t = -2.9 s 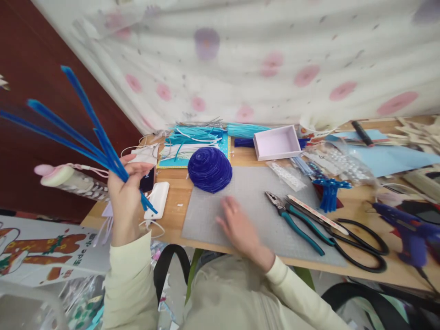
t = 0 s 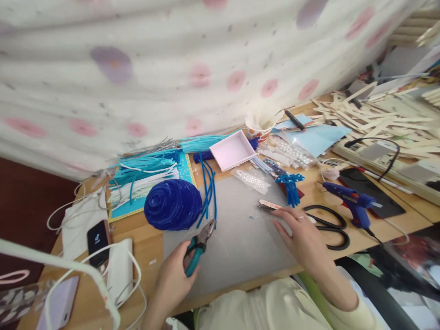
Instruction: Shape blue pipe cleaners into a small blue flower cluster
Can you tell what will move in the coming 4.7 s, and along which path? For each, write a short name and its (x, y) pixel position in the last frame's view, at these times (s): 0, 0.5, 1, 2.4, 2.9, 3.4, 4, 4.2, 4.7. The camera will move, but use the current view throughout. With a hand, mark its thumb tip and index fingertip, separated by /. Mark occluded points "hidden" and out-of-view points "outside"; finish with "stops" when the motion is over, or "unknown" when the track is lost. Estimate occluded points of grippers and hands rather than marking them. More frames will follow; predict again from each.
teal-handled pliers: (198, 247) (163, 263) stops
flat wooden stick: (282, 210) (286, 211) (287, 216) (186, 248) stops
large black scissors: (316, 225) (316, 225) (316, 225) (400, 268) (386, 266) (399, 272) outside (438, 288) outside
left hand: (196, 262)/(195, 243) (171, 274)/(159, 265) unknown
right hand: (272, 221)/(268, 217) (294, 219)/(293, 214) (293, 223)/(287, 225) (379, 274)/(381, 269) (368, 267)/(392, 281) (384, 280)/(397, 287) (408, 298)/(423, 303) (407, 294)/(429, 305) (409, 300)/(431, 306)

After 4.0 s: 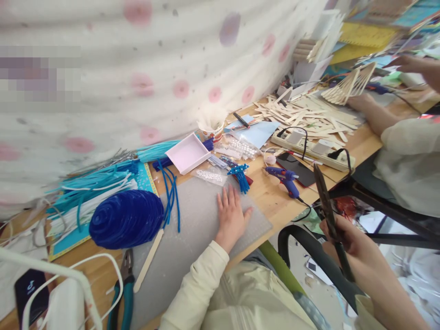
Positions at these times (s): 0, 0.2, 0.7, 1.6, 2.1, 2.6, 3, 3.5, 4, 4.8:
large black scissors: (333, 225) (330, 225) (334, 228) (331, 222) (320, 220) (296, 215) (262, 214) (256, 207) (255, 205) (253, 203)
blue pipe cleaner flower cluster: (240, 176) (240, 176) (240, 176) (240, 176) (240, 176) (240, 176) (240, 176) (240, 176) (220, 171) (156, 185)
left hand: (249, 207)/(235, 189) (273, 222)/(254, 199) (268, 210)/(254, 191) (326, 294)/(317, 268) (329, 313)/(323, 286) (280, 278)/(293, 277) (207, 211)/(209, 212) (229, 188)/(228, 195) (227, 170)/(225, 186) (165, 180)/(178, 192)
right hand: (318, 241)/(326, 241) (317, 237)/(329, 240) (318, 241)/(329, 241) (318, 238)/(327, 236) (315, 234)/(320, 229) (303, 228)/(306, 226) (284, 221)/(276, 216) (275, 211)/(271, 208) (273, 207)/(262, 203) (174, 199)/(183, 212)

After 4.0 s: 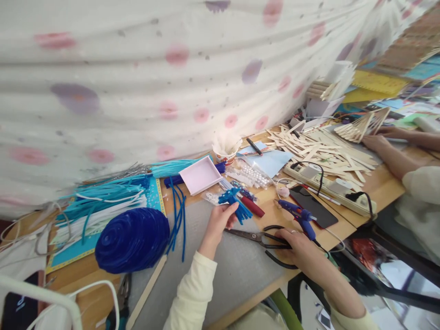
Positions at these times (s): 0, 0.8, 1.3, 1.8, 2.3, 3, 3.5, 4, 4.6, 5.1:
teal-handled pliers: (121, 310) (121, 310) (121, 310) (121, 310) (121, 310) (116, 324) (182, 268) (214, 228) (229, 209) (225, 207)
blue pipe cleaner flower cluster: (234, 202) (178, 215) (148, 207) (156, 233) (199, 252) (236, 224) (242, 236) (250, 249) (257, 219) (263, 214)
left hand: (240, 201)/(236, 217) (184, 215)/(192, 224) (150, 200)/(165, 205) (171, 233)/(173, 230) (154, 291)/(151, 273) outside/(113, 327) (182, 266)/(185, 258) (211, 216)/(214, 222) (225, 200)/(227, 201) (238, 220)/(233, 222)
right hand: (285, 247)/(273, 240) (188, 232)/(194, 245) unknown

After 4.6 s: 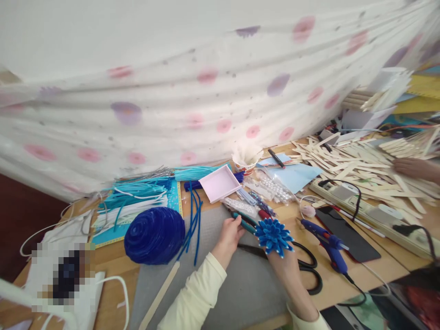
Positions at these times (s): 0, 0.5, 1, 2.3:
blue pipe cleaner flower cluster: (274, 236) (281, 232) (256, 241) (179, 248)
left hand: (241, 211)/(242, 212) (253, 234)/(247, 235) (241, 263)/(232, 231) (174, 246)/(179, 237)
right hand: (262, 236)/(262, 242) (264, 234)/(266, 236) (248, 246)/(244, 248) (205, 237)/(201, 232)

